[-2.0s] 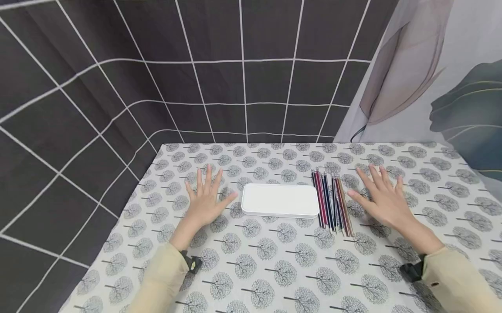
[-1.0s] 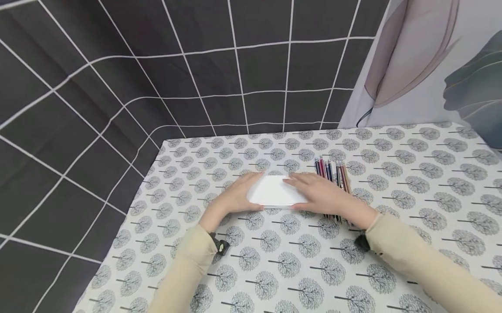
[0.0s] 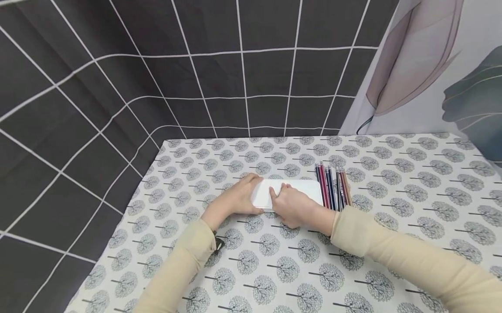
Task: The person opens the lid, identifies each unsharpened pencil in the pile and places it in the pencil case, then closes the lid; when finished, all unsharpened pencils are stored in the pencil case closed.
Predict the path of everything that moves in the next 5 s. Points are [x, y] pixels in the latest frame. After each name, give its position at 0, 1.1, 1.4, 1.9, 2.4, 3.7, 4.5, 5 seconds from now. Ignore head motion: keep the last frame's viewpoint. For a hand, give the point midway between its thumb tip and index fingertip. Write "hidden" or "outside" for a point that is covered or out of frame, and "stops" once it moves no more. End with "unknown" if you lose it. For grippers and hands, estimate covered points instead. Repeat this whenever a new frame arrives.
black and white pencil: [318, 177] [318, 177] [318, 177] [318, 177] [318, 177] [318, 177] [318, 177] [320, 194]
left hand: [266, 196] [266, 194] [265, 195] [266, 195] [266, 194] [256, 186] [257, 191] [257, 192]
right hand: [277, 201] [271, 205] [272, 207] [279, 207] [280, 201] [291, 179] [318, 143] [324, 175]

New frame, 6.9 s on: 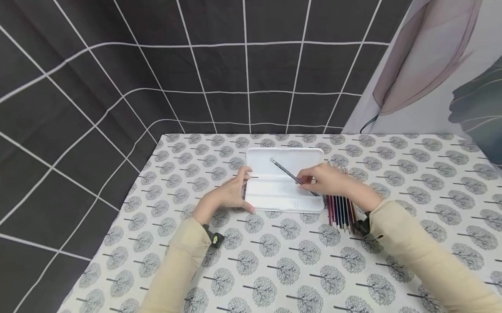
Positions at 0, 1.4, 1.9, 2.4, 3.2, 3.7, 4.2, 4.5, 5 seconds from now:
black and white pencil: [293, 177] [284, 195] stops
red striped pencil: [329, 209] [329, 209] [328, 194] [333, 169] [308, 168] [286, 184] [285, 191] stops
right hand: [303, 188] [333, 182] [333, 187] [334, 162] [310, 170] [304, 191] [304, 192] [314, 185] [336, 179]

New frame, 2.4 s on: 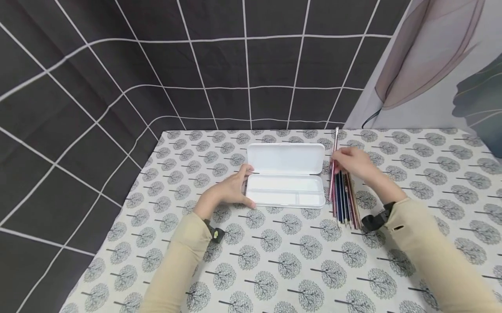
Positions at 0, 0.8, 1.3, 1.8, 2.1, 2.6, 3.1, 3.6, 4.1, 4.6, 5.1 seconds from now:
red striped pencil: [333, 164] [309, 163] [286, 180] [286, 187] stops
red striped pencil: [334, 200] [334, 200] [334, 200] [334, 200] [334, 200] [334, 200] [332, 189] [330, 187] [336, 163] [315, 157] [286, 178]
right hand: [336, 158] [311, 166] [305, 188] [306, 188] [315, 181] [337, 175] [335, 181] [334, 180] [338, 159] [318, 155] [301, 183]

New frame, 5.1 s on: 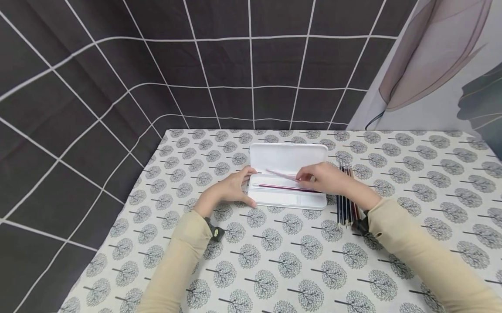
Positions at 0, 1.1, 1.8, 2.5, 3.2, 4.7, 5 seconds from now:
dark blue striped pencil: [342, 207] [342, 207] [342, 207] [346, 193] [345, 164] [288, 183] [288, 185]
right hand: [303, 183] [330, 182] [347, 191] [342, 192] [346, 166] [304, 189] [308, 189]

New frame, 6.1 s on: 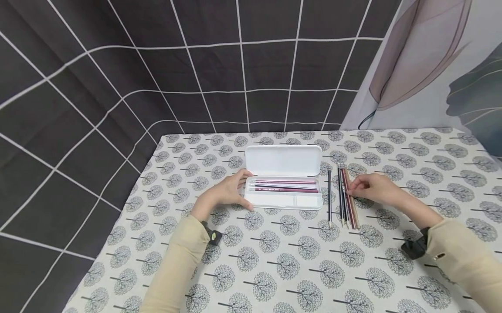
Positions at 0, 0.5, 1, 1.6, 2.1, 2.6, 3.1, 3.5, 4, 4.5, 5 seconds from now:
red striped pencil: [348, 197] [345, 196] [342, 197] [337, 157] [306, 161] [283, 181] [281, 186] stops
gold pencil: [353, 199] [353, 199] [353, 199] [353, 199] [353, 199] [353, 199] [353, 199] [353, 199] [353, 199] [351, 197] [356, 184]
right hand: [353, 194] [348, 195] [350, 192] [341, 156] [309, 165] [295, 188] [298, 191] [319, 183] [353, 189] [357, 196] [356, 184]

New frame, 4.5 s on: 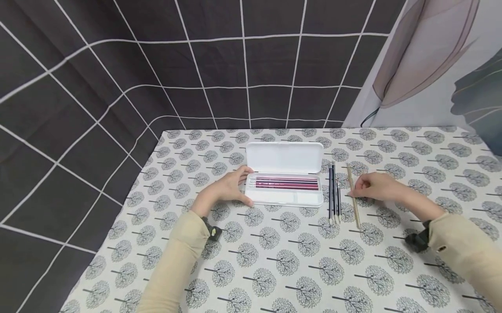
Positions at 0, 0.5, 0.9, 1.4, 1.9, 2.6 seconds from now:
gold pencil: [353, 196] [358, 183] [332, 144] [295, 170] [282, 185] [285, 186]
left hand: [257, 189] [257, 189] [256, 189] [256, 187] [251, 176] [254, 146]
right hand: [358, 194] [357, 183] [334, 149] [302, 174] [296, 188] [317, 144]

